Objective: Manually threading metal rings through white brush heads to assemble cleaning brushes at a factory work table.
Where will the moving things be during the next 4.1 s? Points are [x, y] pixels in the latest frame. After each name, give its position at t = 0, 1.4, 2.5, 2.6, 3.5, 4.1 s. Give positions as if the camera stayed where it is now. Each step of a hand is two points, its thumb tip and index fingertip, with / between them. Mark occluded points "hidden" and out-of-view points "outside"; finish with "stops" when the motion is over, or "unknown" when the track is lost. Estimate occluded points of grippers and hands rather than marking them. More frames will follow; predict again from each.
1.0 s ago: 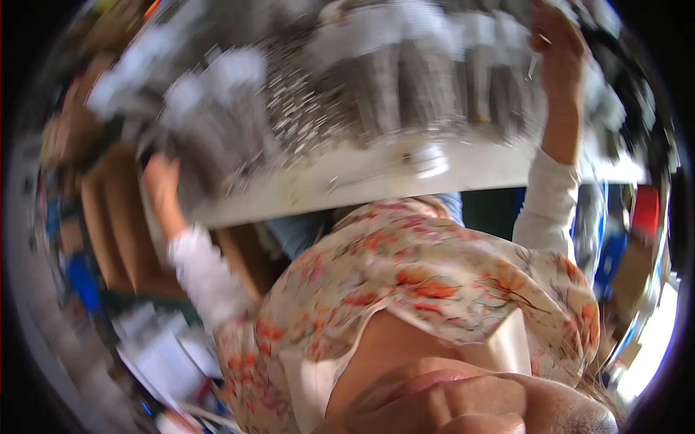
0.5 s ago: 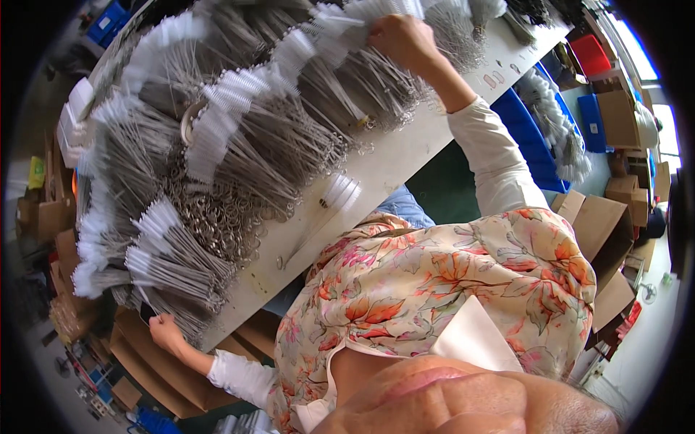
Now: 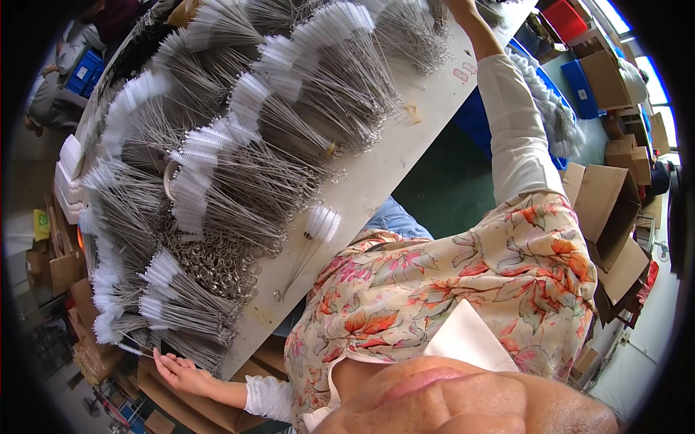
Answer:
bunch of white wire brushes on a metal ring: [308, 247] hidden [306, 251] [304, 251] [249, 307] [237, 296]
thin white wire brush: [150, 356] [223, 252] hidden hidden hidden hidden
wire brush with thick white head: hidden [291, 301] [411, 178] [360, 223] hidden hidden
left hand: [160, 359]/[155, 348] [251, 272]/[233, 273] [282, 294]/[274, 295] [279, 295]/[275, 296] [226, 323]/[204, 321] [196, 305]/[194, 294]
right hand: outside [215, 221]/[205, 238] [362, 196]/[357, 196] [325, 246]/[318, 248] [223, 323]/[225, 320] [203, 295]/[206, 293]

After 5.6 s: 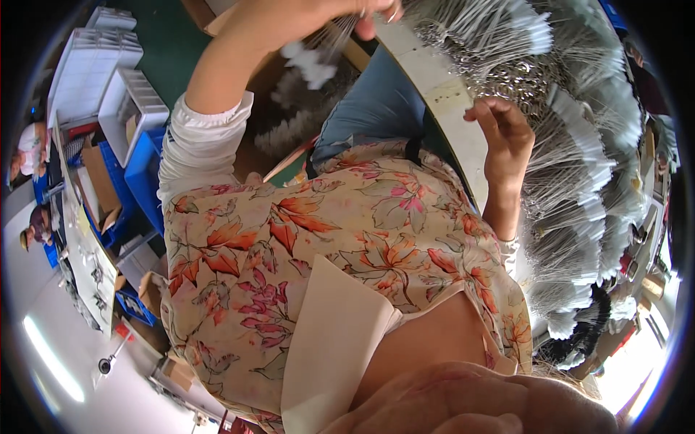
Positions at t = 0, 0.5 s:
bunch of white wire brushes on a metal ring: [320, 49] [293, 83]
left hand: outside/[391, 14] [327, 101]/[322, 96]
right hand: [475, 107]/[476, 101] [447, 113]/[445, 109]

